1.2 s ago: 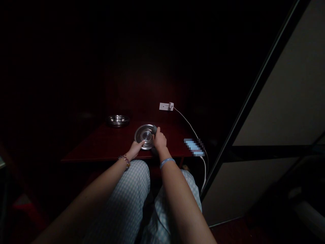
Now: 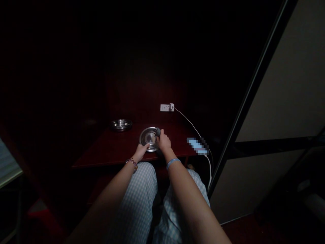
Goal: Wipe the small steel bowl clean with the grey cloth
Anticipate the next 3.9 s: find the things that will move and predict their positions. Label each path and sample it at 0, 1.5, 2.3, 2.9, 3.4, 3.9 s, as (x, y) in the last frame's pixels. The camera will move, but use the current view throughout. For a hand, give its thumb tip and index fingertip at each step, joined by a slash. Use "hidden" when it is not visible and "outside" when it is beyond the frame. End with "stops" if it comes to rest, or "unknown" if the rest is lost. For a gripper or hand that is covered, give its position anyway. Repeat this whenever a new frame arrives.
left hand: (151, 143)/(149, 139) (148, 138)/(147, 139) stops
right hand: (158, 137)/(161, 132) (155, 137)/(157, 138) (154, 140)/(157, 137) (153, 135)/(156, 129) (158, 127)/(156, 130) (156, 131)/(157, 129)

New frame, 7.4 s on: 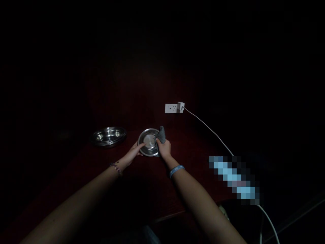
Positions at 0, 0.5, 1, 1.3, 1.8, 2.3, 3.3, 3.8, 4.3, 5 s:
left hand: (147, 142)/(146, 141) (151, 147)/(145, 137) (146, 141)/(144, 140) (150, 145)/(141, 134) (146, 143)/(142, 135) (149, 143)/(143, 134) (143, 143)/(143, 138) (144, 145)/(144, 140) (145, 145)/(144, 139) (145, 142)/(144, 140)

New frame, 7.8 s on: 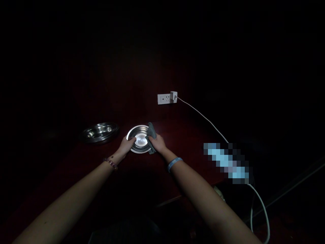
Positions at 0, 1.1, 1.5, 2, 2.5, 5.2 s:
small steel bowl: (140, 139) (141, 140) (141, 139) (140, 140) (144, 139) (142, 159)
left hand: (138, 137)/(137, 135) (139, 136)/(138, 134) (138, 138)/(137, 134) (138, 136)/(137, 134) (140, 137)/(140, 132) (135, 161)/(136, 158)

